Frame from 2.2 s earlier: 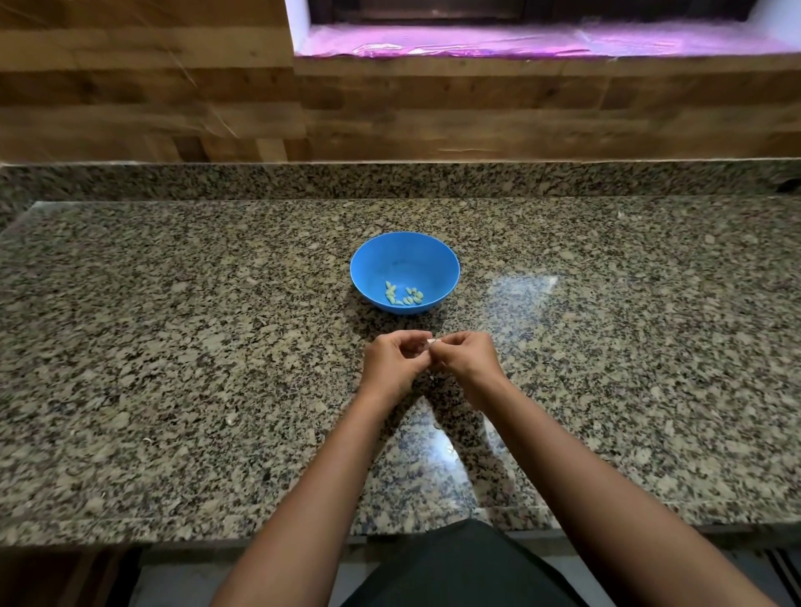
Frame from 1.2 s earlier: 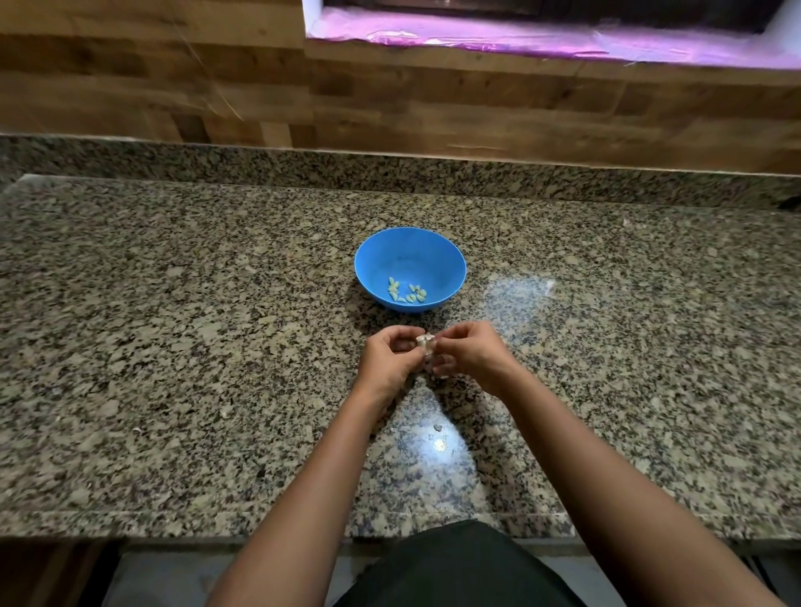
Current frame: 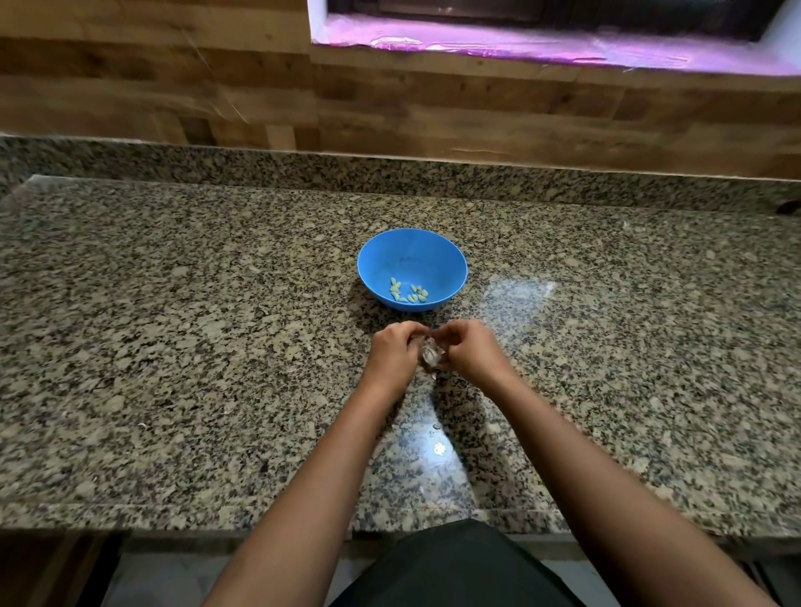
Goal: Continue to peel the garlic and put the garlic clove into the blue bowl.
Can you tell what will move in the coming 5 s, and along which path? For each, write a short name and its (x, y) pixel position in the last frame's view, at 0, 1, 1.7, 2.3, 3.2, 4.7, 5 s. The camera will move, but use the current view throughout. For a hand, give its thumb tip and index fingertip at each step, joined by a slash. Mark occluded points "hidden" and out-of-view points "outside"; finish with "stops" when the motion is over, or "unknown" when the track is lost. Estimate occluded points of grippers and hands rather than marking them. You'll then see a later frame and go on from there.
garlic clove: hidden (464, 352) (455, 381) (459, 375) (470, 375) (475, 353) (469, 349)
left hand: (416, 333)/(423, 325) (457, 343)/(460, 352) (446, 386)/(433, 362) (454, 368)/(454, 367) (467, 374)/(463, 359) (468, 354)/(472, 346) (463, 351)/(470, 343)
right hand: (445, 354)/(433, 338) (466, 357)/(468, 355) (459, 380)/(464, 379) (465, 380)/(457, 376) (471, 380)/(470, 374) (477, 355)/(474, 351) (472, 352)/(470, 351)

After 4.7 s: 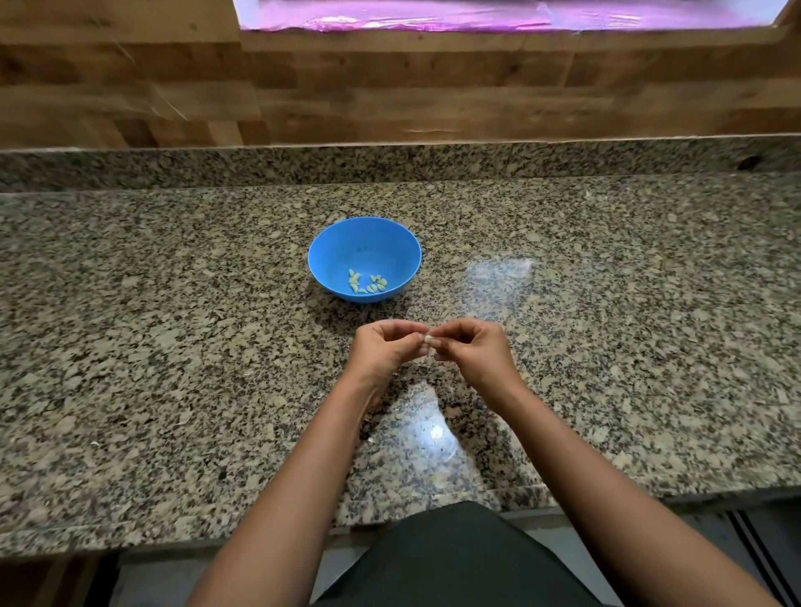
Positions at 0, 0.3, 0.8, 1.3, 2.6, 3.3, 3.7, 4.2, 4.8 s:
right hand: (431, 341)/(428, 337) (427, 339)/(426, 337) (427, 341)/(434, 336) (425, 345)/(442, 330) (431, 341)/(434, 354) (430, 326)/(426, 329) (427, 330)/(426, 334) (434, 334)/(430, 329) (425, 330)/(417, 333)

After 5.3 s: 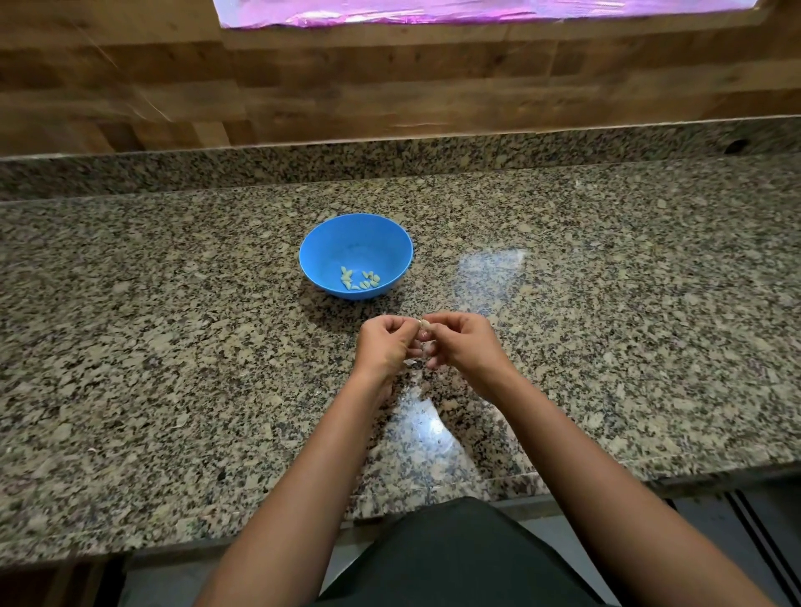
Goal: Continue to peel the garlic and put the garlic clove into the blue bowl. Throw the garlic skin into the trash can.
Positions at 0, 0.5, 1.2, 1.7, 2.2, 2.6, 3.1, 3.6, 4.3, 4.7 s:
garlic clove: (423, 325) (432, 328) (432, 339) (427, 340) (432, 330) (439, 312) (457, 305) stops
garlic skin scraps: hidden hidden hidden hidden hidden hidden hidden hidden (378, 375) (404, 376)
left hand: (417, 325)/(422, 330) (410, 340)/(407, 340) (435, 345)/(425, 323) (414, 332)/(411, 325) (415, 336)/(416, 334) (415, 331)/(419, 312) (444, 338)/(427, 307) (414, 359)/(398, 326) (353, 366)/(353, 345) (420, 411)/(374, 352)
right hand: (430, 329)/(420, 325) (434, 335)/(430, 326) (436, 343)/(432, 340) (435, 345)/(427, 341) (435, 337)/(433, 332) (440, 311)/(440, 309) (462, 300)/(459, 298) (421, 331)/(422, 305) (384, 399)/(374, 373) (413, 371)/(401, 367)

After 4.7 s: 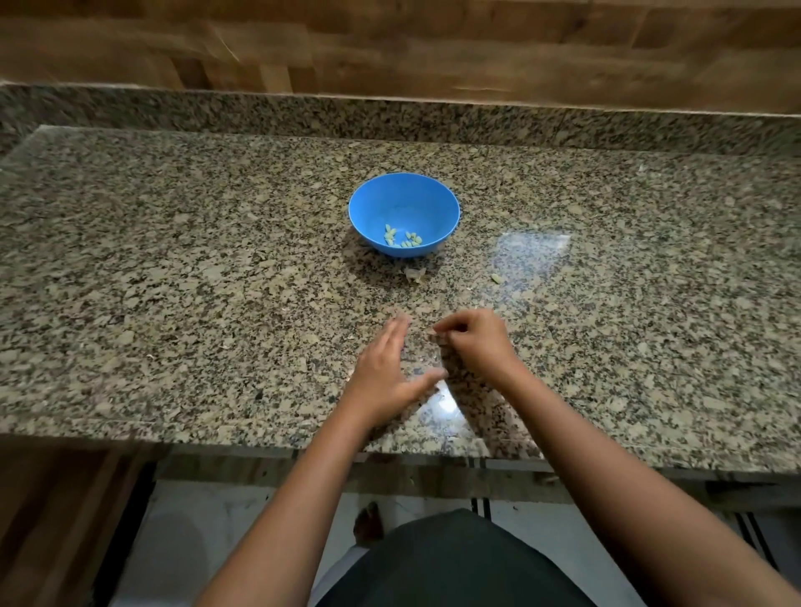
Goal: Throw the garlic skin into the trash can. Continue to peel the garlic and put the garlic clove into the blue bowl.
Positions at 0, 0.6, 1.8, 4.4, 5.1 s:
garlic skin scraps: (436, 334) (490, 329) outside hidden hidden
garlic skin scraps: hidden (455, 337) outside hidden hidden
left hand: (447, 367)/(410, 307) (452, 350)/(455, 332) outside (85, 423)/(124, 409) (420, 270)/(426, 270)
right hand: (444, 331)/(434, 326) (491, 334)/(486, 324) outside (143, 424)/(134, 429) (485, 274)/(487, 274)

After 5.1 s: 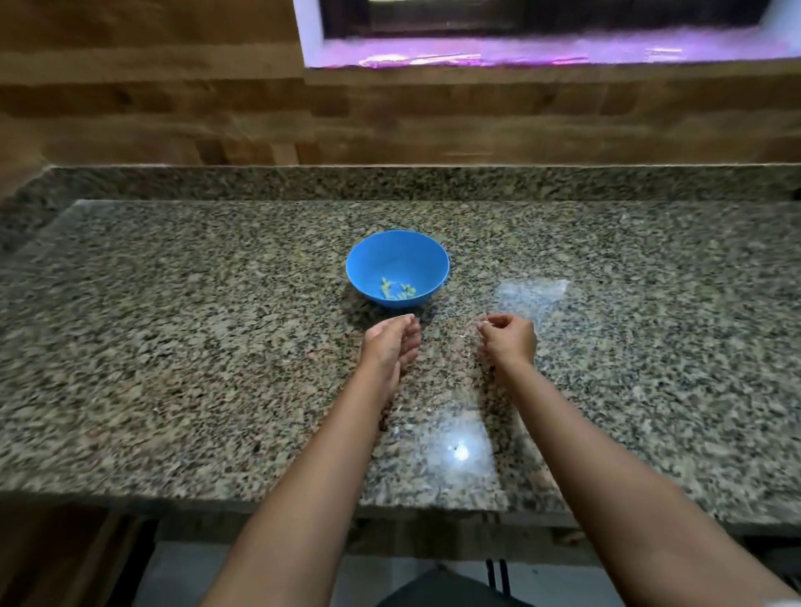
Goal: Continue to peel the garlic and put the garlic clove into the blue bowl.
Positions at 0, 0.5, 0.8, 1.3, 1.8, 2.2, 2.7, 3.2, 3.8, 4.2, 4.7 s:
garlic clove: (479, 328) (470, 316) (433, 261) hidden hidden hidden hidden hidden hidden hidden hidden
left hand: (412, 320)/(417, 320) (400, 319)/(406, 318) (387, 316)/(394, 316) (420, 324)/(403, 319) (418, 342)/(419, 320) (414, 328)/(419, 315) (413, 326)/(412, 312) (410, 321)/(410, 312) (414, 320)/(411, 310) (388, 327)/(391, 316) (389, 336)/(386, 331)
right hand: (476, 322)/(478, 322) (472, 312)/(470, 313) (441, 263)/(434, 255) (441, 271)/(441, 267) (420, 331)/(420, 331) (418, 323)/(413, 319) (414, 326)/(421, 317) (411, 317)/(410, 321) (409, 322)/(408, 329) (418, 335)/(418, 342) (389, 343)/(391, 334)

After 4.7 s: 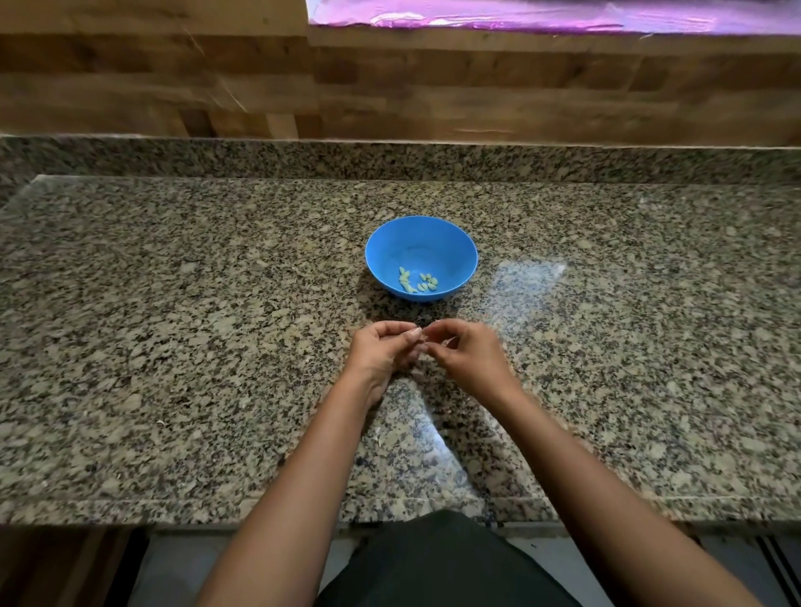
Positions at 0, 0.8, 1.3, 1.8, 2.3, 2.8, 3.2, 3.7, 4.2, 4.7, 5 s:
garlic clove: (422, 340) (464, 365) (460, 362) (451, 346) (438, 348) (443, 351) (443, 344) (451, 344) (453, 345) (452, 349) (453, 343)
left hand: (418, 335)/(416, 329) (441, 368)/(444, 355) (455, 353)/(454, 367) (450, 331)/(454, 352) (437, 335)/(438, 353) (439, 336)/(440, 358) (436, 342)/(440, 346) (449, 343)/(447, 337) (433, 348)/(436, 343) (451, 349)/(452, 348) (448, 345)/(455, 346)
right hand: (421, 343)/(420, 333) (472, 366)/(470, 367) (463, 369)/(456, 368) (457, 343)/(456, 353) (467, 351)/(459, 357) (444, 351)/(443, 360) (444, 345)/(446, 354) (449, 342)/(450, 349) (459, 348)/(455, 352) stops

